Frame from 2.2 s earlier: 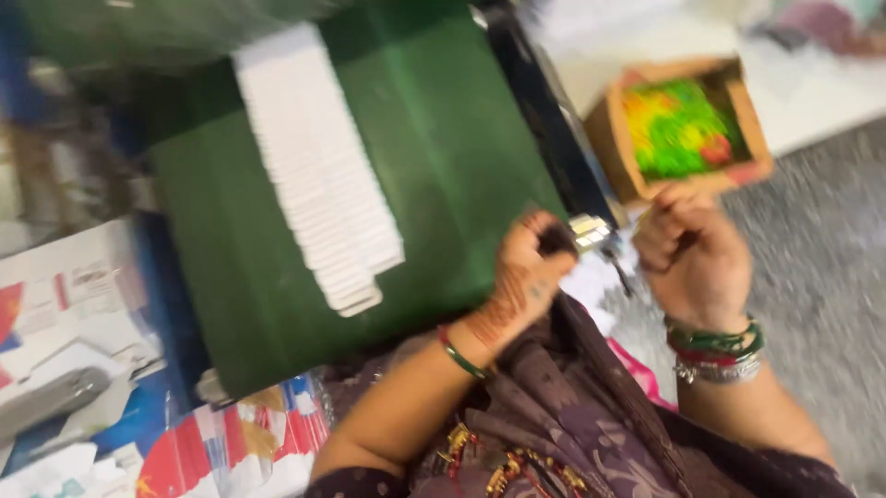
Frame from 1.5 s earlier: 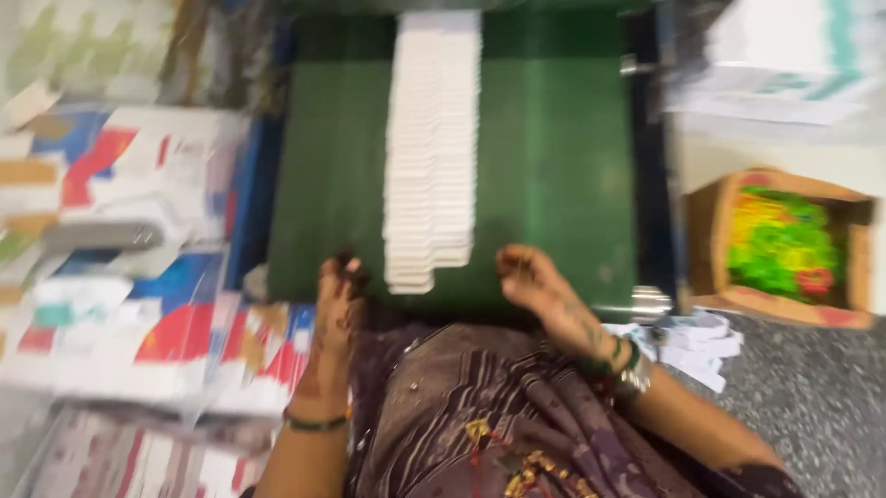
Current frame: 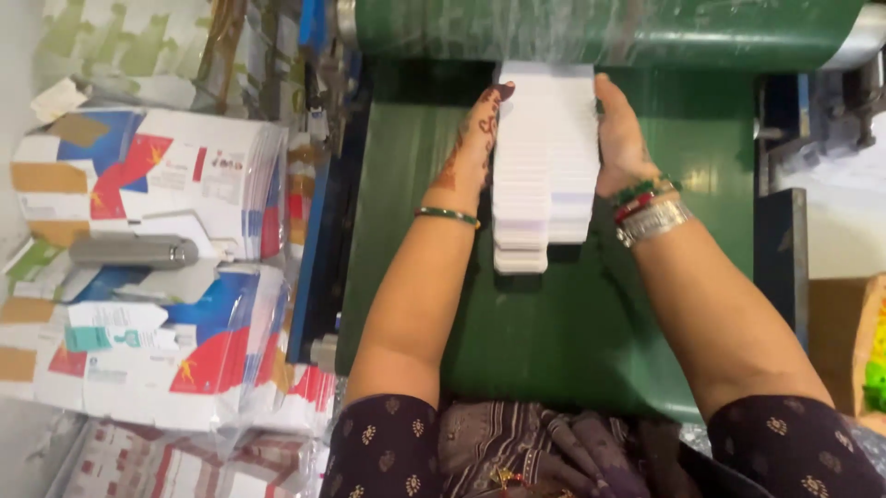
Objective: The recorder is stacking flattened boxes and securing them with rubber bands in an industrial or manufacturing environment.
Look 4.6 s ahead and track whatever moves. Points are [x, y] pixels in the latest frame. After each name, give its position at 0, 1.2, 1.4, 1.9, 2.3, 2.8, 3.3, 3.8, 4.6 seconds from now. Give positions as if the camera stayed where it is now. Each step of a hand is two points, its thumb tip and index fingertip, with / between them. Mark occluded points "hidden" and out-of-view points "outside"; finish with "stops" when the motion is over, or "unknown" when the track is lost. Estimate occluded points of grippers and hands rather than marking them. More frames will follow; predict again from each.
first stack of white and teal flattened boxes: [544, 166] [599, 377] [638, 459] [688, 377] [597, 372] [607, 359] [589, 355] [588, 326] [653, 298]
small bunch of white and teal flattened boxes: hidden [561, 180] [561, 180] [561, 180] [561, 180] [561, 180] [561, 180] [545, 126] [521, 345]
yellow rubber band: hidden hidden hidden hidden hidden [739, 259] [609, 259] [623, 276] hidden
left hand: [504, 89]/[515, 87] [554, 319]/[529, 247] [597, 371]/[562, 273] [604, 359]/[555, 243] [579, 342]/[602, 230] [562, 319]/[585, 239] [466, 117]/[472, 119] [493, 104]/[488, 101] [480, 223]/[431, 175]
right hand: [599, 77]/[549, 95] [634, 300]/[591, 266] [611, 369]/[592, 304] [638, 344]/[660, 279] [584, 329]/[601, 251] [684, 364]/[715, 232] [592, 342]/[597, 268] [611, 360]/[605, 283] [653, 295]/[691, 233]

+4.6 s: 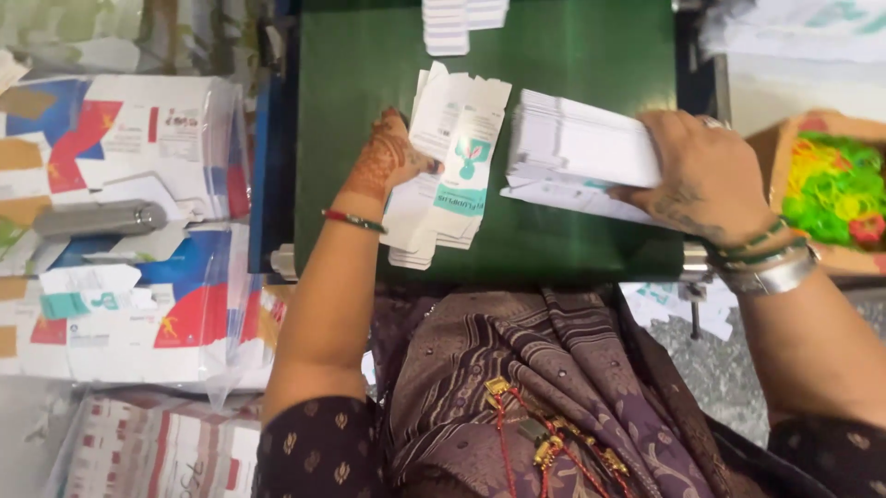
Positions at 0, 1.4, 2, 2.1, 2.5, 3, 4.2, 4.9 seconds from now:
first stack of white and teal flattened boxes: [598, 159] [588, 119] [553, 162] [550, 150] [521, 166] [515, 173] [509, 182] [519, 190]
yellow rubber band: hidden [670, 53] [682, 105] [682, 99] [682, 70] [603, 106] [554, 120] [538, 125]
left hand: [446, 155]/[393, 115] [546, 188]/[530, 158] [530, 201]/[543, 70] [525, 189]/[546, 73] [534, 210]/[551, 101] [542, 203]/[556, 94] [394, 206]/[399, 123] [413, 200]/[429, 96]
right hand: [615, 193]/[644, 121] [570, 166]/[650, 24] [608, 219]/[656, 85] [608, 209]/[665, 68] [624, 139]/[669, 64] [586, 200]/[592, 115] [551, 218]/[547, 125] [574, 231]/[550, 140]

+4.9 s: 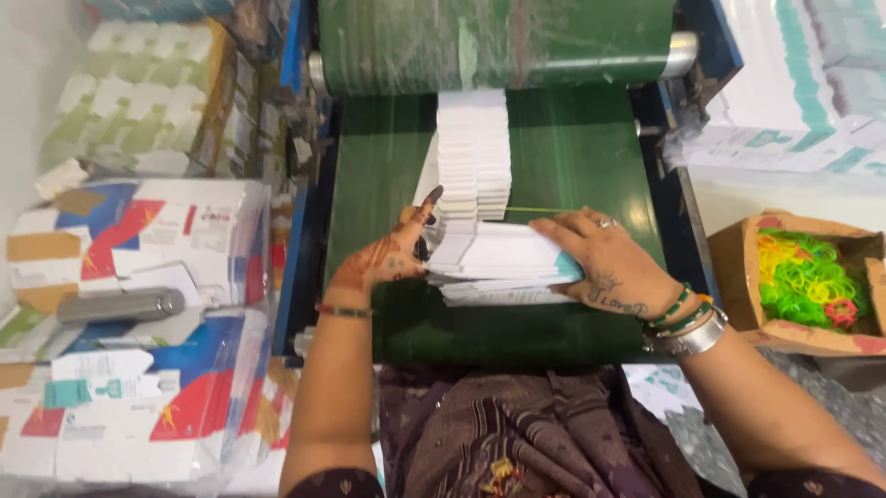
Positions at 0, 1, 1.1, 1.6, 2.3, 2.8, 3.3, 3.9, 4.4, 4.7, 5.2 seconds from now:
first stack of white and teal flattened boxes: [515, 263] [539, 255] [529, 267] [659, 324] outside outside outside hidden hidden hidden hidden
second stack of white and teal flattened boxes: [471, 155] [471, 155] [471, 155] [471, 155] [446, 177] [436, 171] [468, 203] stops
yellow rubber band: hidden hidden hidden hidden hidden hidden [640, 300] [510, 352] [560, 338] hidden hidden
left hand: [426, 271]/[441, 191] [490, 302]/[457, 210] [446, 307]/[423, 247] [620, 367]/[608, 240] [459, 284]/[390, 233] [448, 265]/[369, 234] [562, 326]/[539, 267] [460, 342]/[461, 320] [531, 342]/[527, 318] [499, 345]/[488, 308] [416, 289]/[412, 270]
right hand: [561, 291]/[536, 221] [652, 310]/[689, 212] [614, 321]/[652, 207] [650, 309]/[639, 275] [859, 340]/outside [779, 274]/[792, 271] [670, 291]/[664, 284] [582, 388]/[573, 399] [544, 366]/[539, 338] [730, 294]/[733, 291] [533, 251]/[529, 247]

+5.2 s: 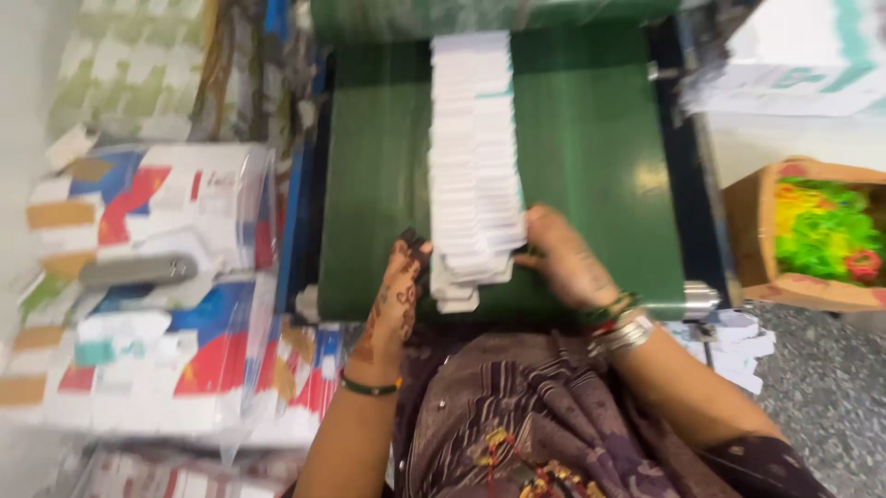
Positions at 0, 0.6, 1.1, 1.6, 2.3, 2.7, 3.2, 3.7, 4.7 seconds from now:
second stack of white and teal flattened boxes: [475, 173] [469, 158] [466, 154] [473, 163] [467, 174] [468, 177] [464, 181] [474, 178] [509, 273]
left hand: [416, 256]/[413, 238] [446, 186]/[428, 159] [439, 188]/[425, 166] [447, 160]/[458, 153] [430, 171]/[444, 150] [435, 178]/[440, 157] [429, 186]/[436, 165] [429, 159]/[458, 156] [477, 231]/[453, 201]
right hand: [534, 213]/[531, 210] [496, 175]/[510, 150] [493, 181]/[509, 155] [513, 149]/[485, 147] [514, 176]/[505, 162] [513, 185]/[506, 169] [507, 191]/[501, 174] [529, 152]/[482, 159] [530, 200]/[502, 204]

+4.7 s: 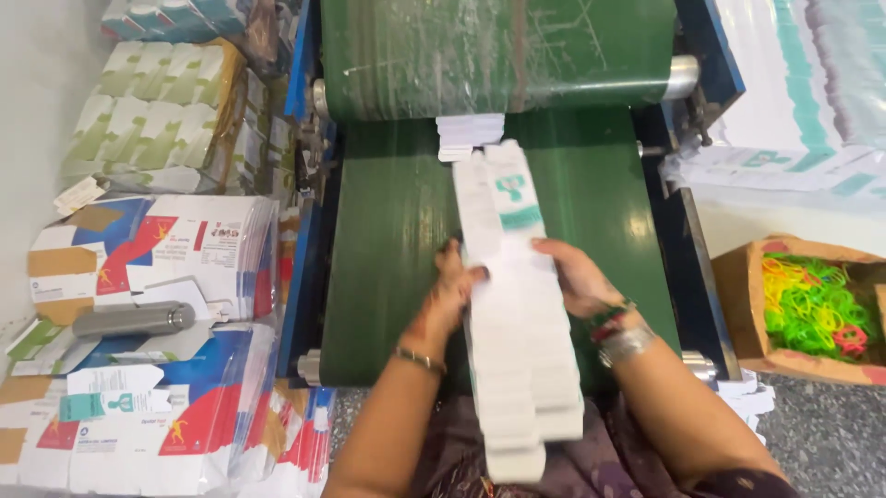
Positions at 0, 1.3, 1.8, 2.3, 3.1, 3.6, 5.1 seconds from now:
second stack of white and teal flattened boxes: [512, 304] [525, 263] [491, 272] [478, 246] [482, 244] [469, 256] [492, 280]
yellow rubber band: hidden hidden hidden [621, 190] [520, 197] hidden hidden
left hand: [481, 262]/[458, 233] [466, 343]/[452, 227] [497, 300]/[483, 215] [494, 271]/[490, 188] [430, 279]/[418, 258] [387, 269]/[388, 221] [432, 296]/[410, 249]
right hand: [534, 235]/[507, 237] [548, 301]/[571, 219] [560, 267]/[564, 183] [603, 205]/[607, 184] [500, 270]/[491, 203] [500, 284]/[484, 212] [551, 307]/[561, 213]

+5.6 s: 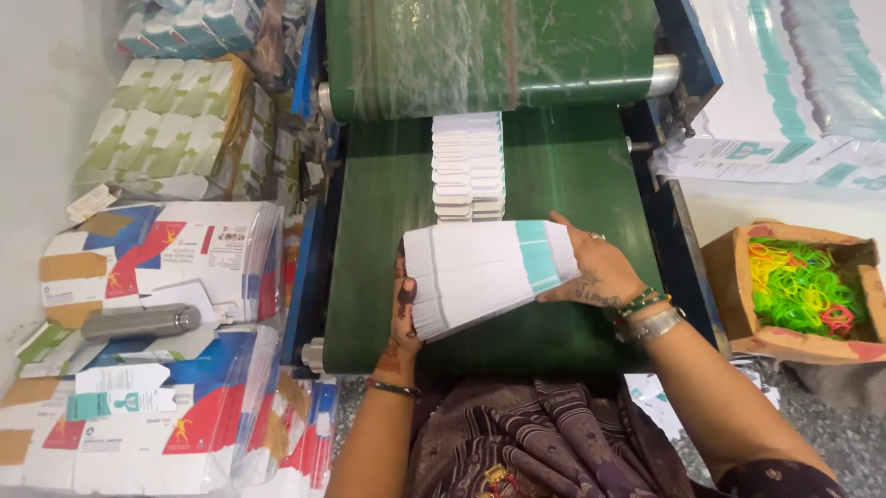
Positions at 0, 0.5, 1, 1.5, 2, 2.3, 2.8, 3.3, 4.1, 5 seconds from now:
second stack of white and teal flattened boxes: [487, 274] [577, 315] outside outside outside outside outside hidden hidden hidden
yellow-green rubber band: hidden hidden hidden hidden hidden hidden hidden [789, 260] [507, 330] hidden
left hand: [409, 280]/[406, 246] [495, 312]/[497, 243] [541, 321]/[540, 266] [468, 338]/[458, 305] [475, 350]/[470, 321] [494, 351]/[491, 321] [497, 353]/[495, 327] [506, 354]/[502, 323] [423, 317]/[425, 309] [499, 361]/[500, 347]
right hand: [541, 302]/[548, 221] [615, 337]/[609, 285] [843, 379]/outside [865, 326]/outside [786, 283]/[794, 282] [812, 273]/[822, 275] [835, 274]/[836, 272] [790, 267]/[803, 264] [622, 355]/[624, 377] [786, 302]/[812, 278]

